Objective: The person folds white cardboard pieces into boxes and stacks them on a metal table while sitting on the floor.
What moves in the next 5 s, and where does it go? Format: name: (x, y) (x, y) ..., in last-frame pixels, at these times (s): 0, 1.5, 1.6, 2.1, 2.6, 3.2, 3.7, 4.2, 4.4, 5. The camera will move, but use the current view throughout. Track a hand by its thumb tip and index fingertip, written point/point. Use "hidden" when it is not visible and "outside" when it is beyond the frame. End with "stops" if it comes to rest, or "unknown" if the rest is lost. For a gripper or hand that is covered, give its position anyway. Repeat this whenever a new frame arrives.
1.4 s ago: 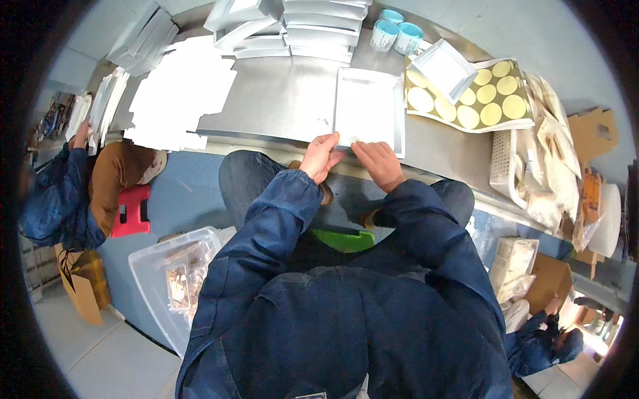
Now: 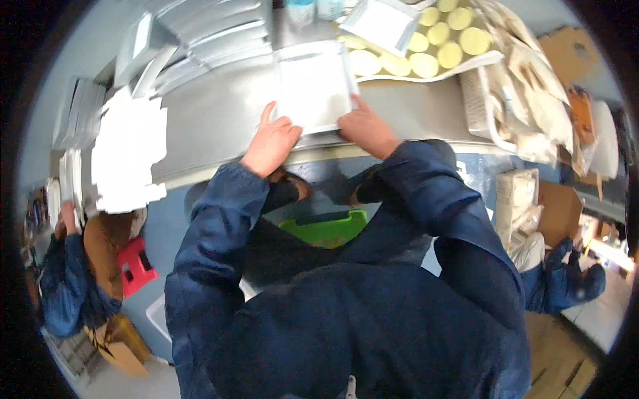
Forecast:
large silver and white cardboard box tray: (315, 88) (309, 95) (321, 96) (331, 95) (317, 104) (317, 104) (317, 104) (316, 103) (315, 107) (314, 108)
left hand: (293, 137)/(298, 134) (300, 138)/(292, 132) (315, 142)/(306, 135) (325, 144)/(324, 134) (341, 147)/(344, 143) (340, 144)/(340, 143) (315, 55)/(318, 50) (332, 62)/(331, 54) (332, 65)/(330, 57) (327, 70)/(324, 58)
right hand: (347, 134)/(345, 129) (390, 113)/(398, 104) (549, 155)/(547, 151) (543, 170)/(537, 161) (355, 122)/(359, 120) (349, 85)/(354, 82) (341, 73)/(347, 71) (341, 69)/(343, 70) (334, 68)/(341, 70) (333, 74)/(340, 72)

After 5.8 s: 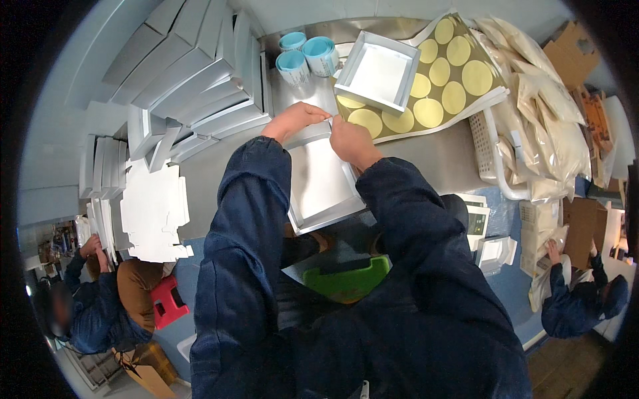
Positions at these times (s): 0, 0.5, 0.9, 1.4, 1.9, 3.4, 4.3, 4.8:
large silver and white cardboard box tray: (316, 175) (316, 179) (322, 177) (326, 176) (328, 176) (315, 181) (326, 179) (336, 193)
left hand: (323, 119)/(327, 118) (324, 127)/(325, 125) (320, 124)/(320, 122) (316, 122)/(315, 121) (300, 136)/(300, 135) (273, 154)/(265, 145) (285, 159)/(275, 141) (288, 189)/(277, 162)
right hand: (337, 131)/(339, 128) (336, 130)/(339, 128) (335, 128)/(337, 128) (327, 119)/(326, 118) (326, 123)/(325, 123) (289, 142)/(290, 140) (291, 154)/(294, 150) (292, 174)/(294, 167)

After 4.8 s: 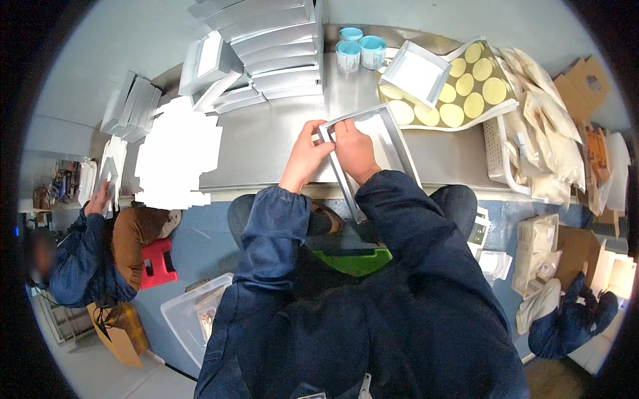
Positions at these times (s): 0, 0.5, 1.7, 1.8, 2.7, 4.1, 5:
large silver and white cardboard box tray: (372, 160) (375, 190) (371, 268) (371, 268) (366, 268) (356, 257) (362, 258)
left hand: (333, 145)/(326, 123) (332, 183)/(323, 157) (343, 242)/(345, 203) (345, 245)/(348, 206) (342, 231)/(342, 206) (322, 213)/(330, 218) (333, 207)/(341, 216)
right hand: (336, 137)/(340, 131) (336, 170)/(337, 162) (359, 219)/(353, 210) (362, 226)/(353, 212) (354, 214)/(349, 207) (335, 231)/(331, 223) (342, 227)/(338, 219)

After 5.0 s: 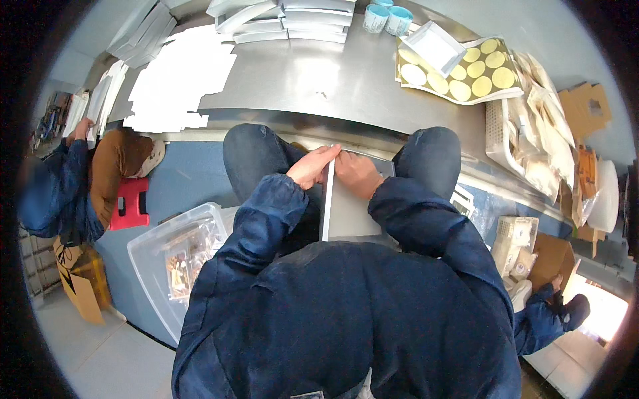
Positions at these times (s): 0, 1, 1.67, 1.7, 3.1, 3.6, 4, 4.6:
large silver and white cardboard box tray: (357, 202) (355, 118) (365, 123) (365, 123) (371, 128) (373, 132) (371, 128) (371, 126)
left hand: (336, 145)/(341, 157) (342, 166)/(341, 158) (354, 168)/(349, 159) (355, 167)/(350, 160) (364, 177)/(355, 168) (371, 184)/(361, 171) (374, 178)/(369, 170) (356, 94)/(346, 72)
right hand: (341, 167)/(338, 158) (355, 145)/(349, 143) (367, 157)/(363, 156) (367, 156)/(363, 155) (362, 166)/(361, 164) (364, 166)/(363, 161) (421, 110)/(427, 99) (392, 98)/(393, 94)

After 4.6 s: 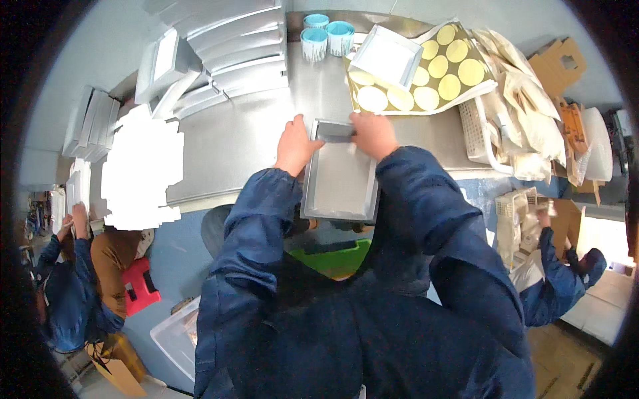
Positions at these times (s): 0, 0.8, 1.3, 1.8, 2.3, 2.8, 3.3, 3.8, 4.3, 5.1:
large silver and white cardboard box tray: (342, 171) (338, 173) (332, 175) (329, 174) (331, 163) (292, 180) (290, 230) (315, 244) (323, 239) (310, 260)
left hand: (317, 142)/(300, 119) (314, 144)/(313, 142) (309, 136)/(311, 129) (312, 141)/(315, 124) (296, 133)/(294, 127) (249, 216)/(244, 207) (242, 254)/(246, 246) (253, 262)/(259, 248) (264, 227)/(266, 210) (298, 205)/(296, 206)
right hand: (357, 131)/(357, 126) (326, 126)/(324, 125) (320, 127)/(319, 125) (320, 124)/(319, 124) (325, 146)/(319, 143) (285, 217)/(279, 204) (267, 256)/(271, 252) (280, 268)/(285, 264) (332, 191)/(320, 159) (333, 228)/(333, 205)

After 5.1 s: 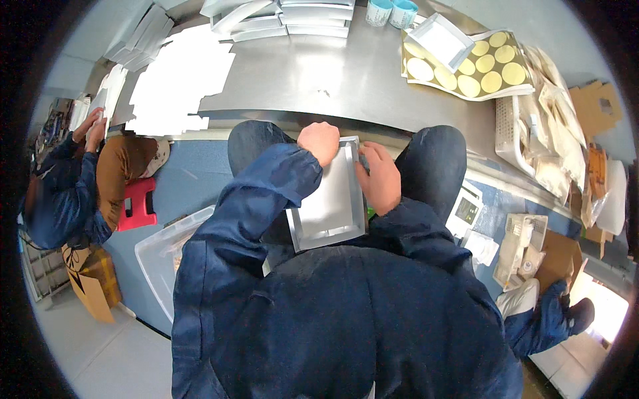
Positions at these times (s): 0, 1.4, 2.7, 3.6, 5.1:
large silver and white cardboard box tray: (326, 196) (330, 198) (343, 179) (368, 188) (361, 159)
left hand: (329, 140)/(326, 142) (318, 152)/(321, 149) (311, 153)/(310, 140) (355, 146)/(347, 121) (320, 165)/(329, 156)
right hand: (358, 167)/(364, 144) (356, 148)/(352, 145) (380, 141)/(374, 131) (359, 138)/(354, 124) (414, 150)/(418, 130)

